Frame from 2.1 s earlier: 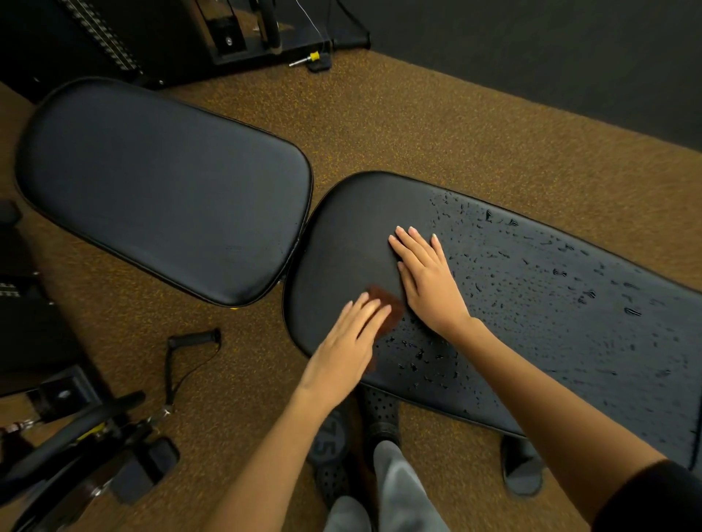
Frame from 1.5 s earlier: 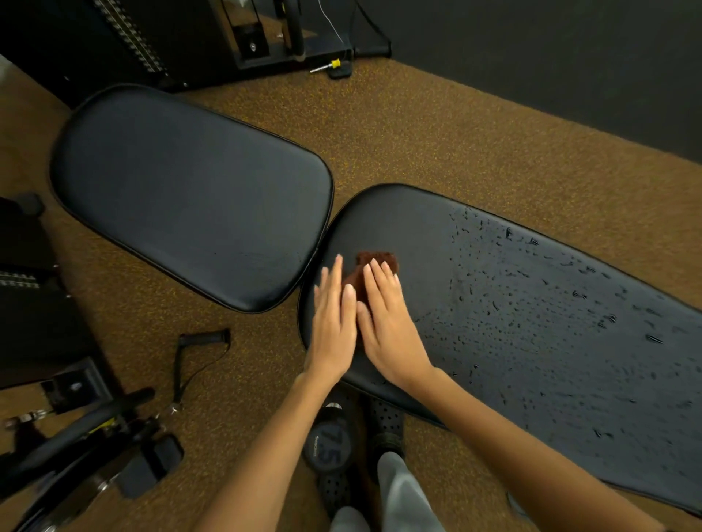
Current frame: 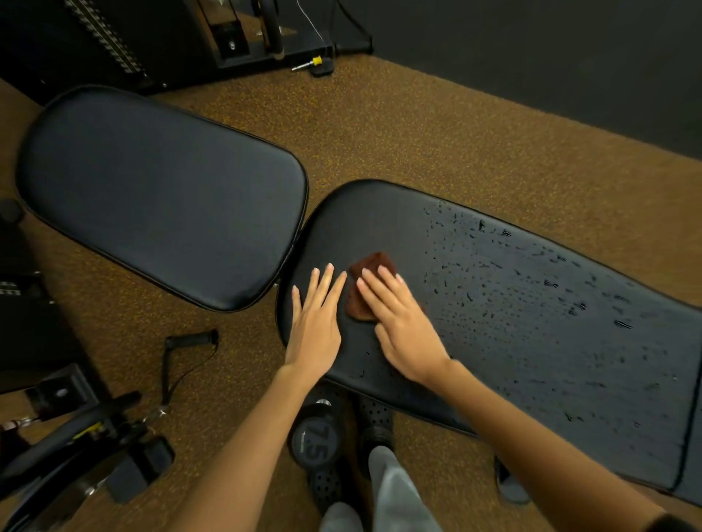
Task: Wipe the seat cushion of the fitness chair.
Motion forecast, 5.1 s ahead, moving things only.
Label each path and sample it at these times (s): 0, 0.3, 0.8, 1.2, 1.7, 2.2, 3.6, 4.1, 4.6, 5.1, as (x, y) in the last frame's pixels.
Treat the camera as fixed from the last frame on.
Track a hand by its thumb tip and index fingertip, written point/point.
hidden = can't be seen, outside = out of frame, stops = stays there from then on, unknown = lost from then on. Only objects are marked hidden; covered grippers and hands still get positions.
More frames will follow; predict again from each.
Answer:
small brown cloth: (371, 286) (382, 320) (374, 338) (377, 335) (394, 340) (388, 354) (407, 307) (426, 308) (444, 285) (445, 271)
left hand: (326, 309)/(338, 266) (349, 339)/(355, 298) (339, 327)/(343, 290) (336, 326)/(344, 291) (337, 326)/(344, 290) (337, 327)/(344, 291) (359, 304)/(388, 267) (379, 285)/(392, 252) (383, 284)/(395, 254) (388, 280)/(390, 240)
right hand: (378, 318)/(364, 278) (381, 352)/(374, 313) (359, 371)/(357, 326) (358, 347)/(369, 308) (388, 351)/(383, 319) (388, 379)/(382, 338) (401, 329)/(401, 292) (428, 332)/(422, 292) (444, 307)/(448, 269) (448, 294)/(445, 258)

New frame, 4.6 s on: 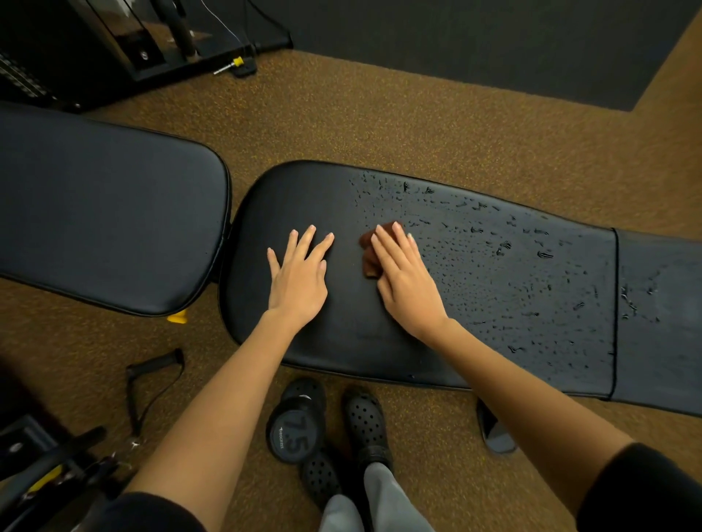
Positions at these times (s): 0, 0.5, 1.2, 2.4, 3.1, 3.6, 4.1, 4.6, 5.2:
small brown cloth: (380, 250) (377, 236) (387, 183) (354, 189) (332, 248) (336, 245) (292, 278) (358, 263) (407, 320)
left hand: (321, 259)/(328, 229) (325, 255)/(320, 216) (323, 236)/(320, 209) (297, 242)/(300, 198) (318, 256)/(309, 224) (360, 258)/(352, 220) (317, 298)/(311, 263) (360, 275)/(372, 238) (406, 369)/(431, 321)
right hand: (383, 271)/(380, 234) (383, 257)/(376, 224) (386, 200)/(386, 168) (354, 209)/(346, 178) (327, 259)/(319, 227) (387, 249)/(383, 221) (392, 255)/(388, 226) (424, 275)/(418, 245) (454, 306)/(452, 272)

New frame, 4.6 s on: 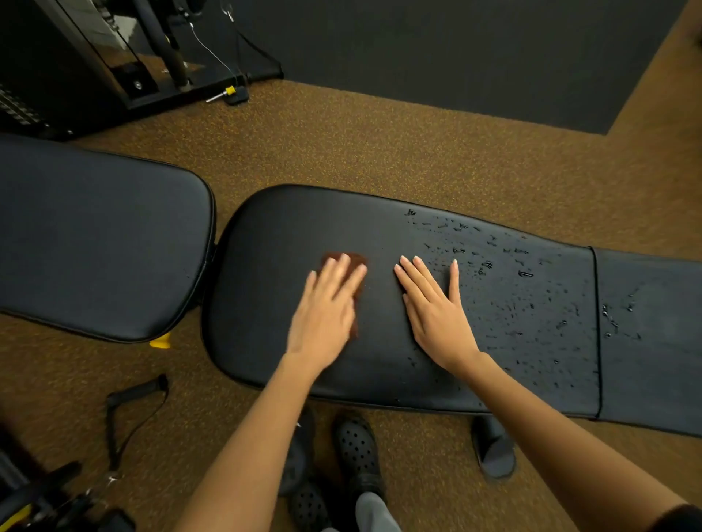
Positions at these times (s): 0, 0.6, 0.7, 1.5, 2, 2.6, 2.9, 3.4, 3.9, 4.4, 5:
small brown cloth: (342, 285) (392, 342) (416, 350) (413, 325) (421, 266) (436, 291) (451, 244) (411, 231) (402, 213) (412, 337) (419, 345)
left hand: (344, 297)/(355, 260) (392, 393)/(416, 342) (411, 404)/(437, 354) (428, 357)/(429, 316) (435, 284)/(436, 247) (386, 273)/(381, 241) (383, 266)/(380, 232) (386, 267)/(379, 236) (381, 261)/(377, 232) (387, 288)/(384, 257) (371, 304)/(382, 258)
right hand: (408, 296)/(401, 266) (439, 327)/(436, 293) (444, 327)/(437, 294) (452, 325)/(448, 291) (471, 317)/(471, 288) (417, 314)/(435, 277) (437, 257)/(451, 229) (407, 255)/(394, 227) (386, 232)/(391, 204) (419, 371)/(394, 333) (431, 381)/(402, 343)

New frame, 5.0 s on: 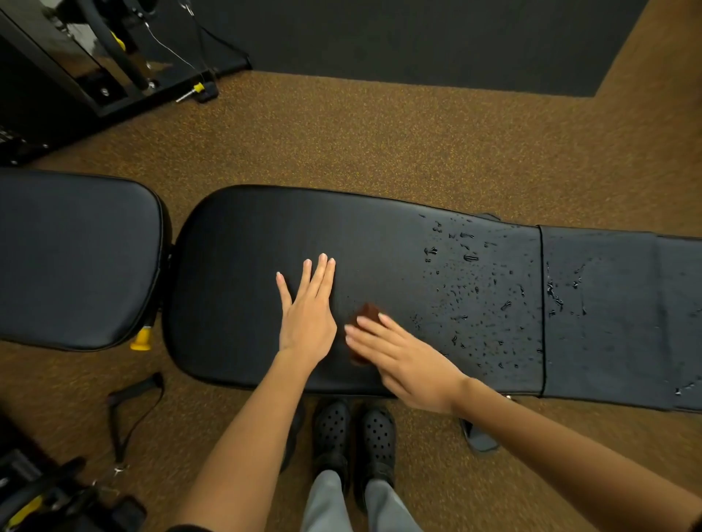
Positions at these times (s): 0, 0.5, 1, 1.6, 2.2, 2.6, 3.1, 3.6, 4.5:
small brown cloth: (366, 335) (364, 304) (378, 299) (349, 377) (386, 301) (357, 260) (374, 283) (351, 343) (405, 262)
left hand: (321, 298)/(326, 253) (319, 302)/(326, 255) (322, 294)/(328, 253) (331, 307)/(330, 270) (330, 298)/(330, 265) (328, 281)/(318, 253) (332, 284)/(327, 257) (335, 283)/(332, 258) (346, 272)/(347, 239)
right hand: (379, 368)/(349, 334) (367, 340)/(346, 304) (383, 329)/(362, 294) (378, 413)/(337, 399) (389, 326)/(371, 292) (356, 293)/(340, 258) (380, 310)/(361, 275) (359, 370)/(329, 346) (402, 292)/(396, 254)

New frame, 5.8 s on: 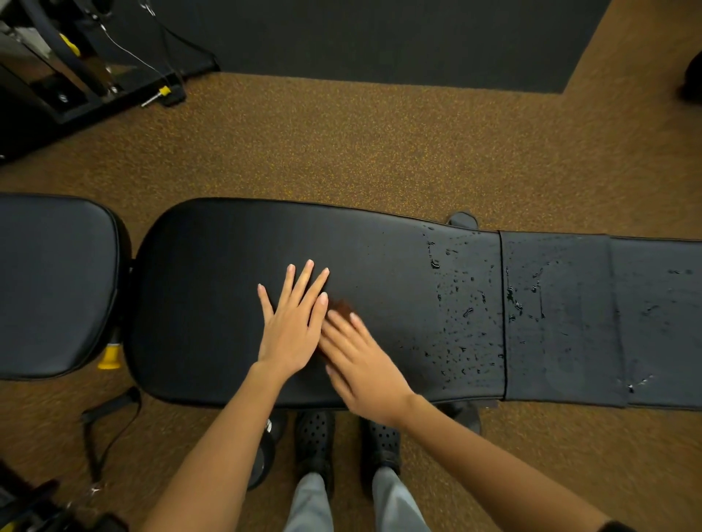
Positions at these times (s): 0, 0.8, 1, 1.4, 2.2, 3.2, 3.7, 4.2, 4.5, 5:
small brown cloth: (337, 327) (383, 304) (383, 301) (408, 251) (416, 248) (436, 265) (448, 268) (411, 239) (457, 250) (447, 248)
left hand: (322, 297)/(325, 267) (405, 310)/(379, 270) (410, 310)/(380, 269) (421, 248)/(410, 215) (423, 242)/(413, 210) (436, 267)/(453, 240) (449, 277)/(467, 239) (416, 232)/(410, 201) (460, 246)/(469, 209) (448, 241)/(458, 204)
right hand: (327, 366)/(315, 329) (443, 284)/(437, 256) (479, 273)/(480, 245) (482, 276)/(493, 243) stops

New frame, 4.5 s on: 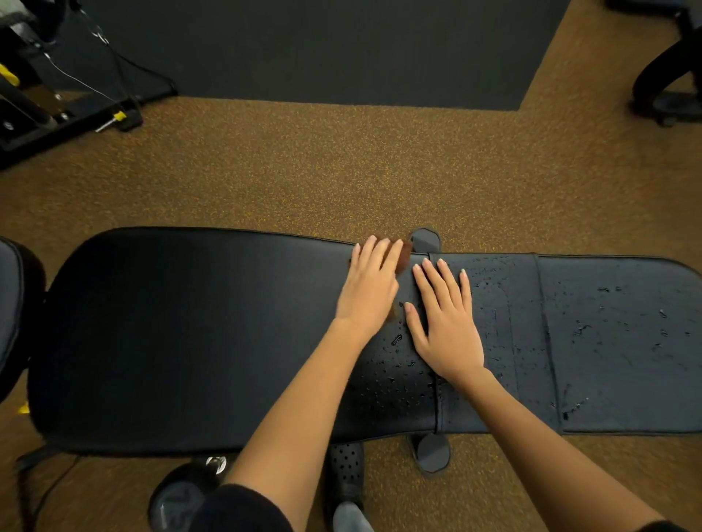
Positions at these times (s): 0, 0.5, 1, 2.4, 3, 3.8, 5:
small brown cloth: (386, 274) (376, 272) (315, 289) (339, 279) (382, 403) (324, 355) (396, 395)
left hand: (389, 270)/(395, 232) (377, 265)/(385, 227) (318, 291)/(320, 258) (338, 279)/(353, 245) (374, 441)/(397, 397) (333, 364)/(329, 328) (391, 424)/(407, 383)

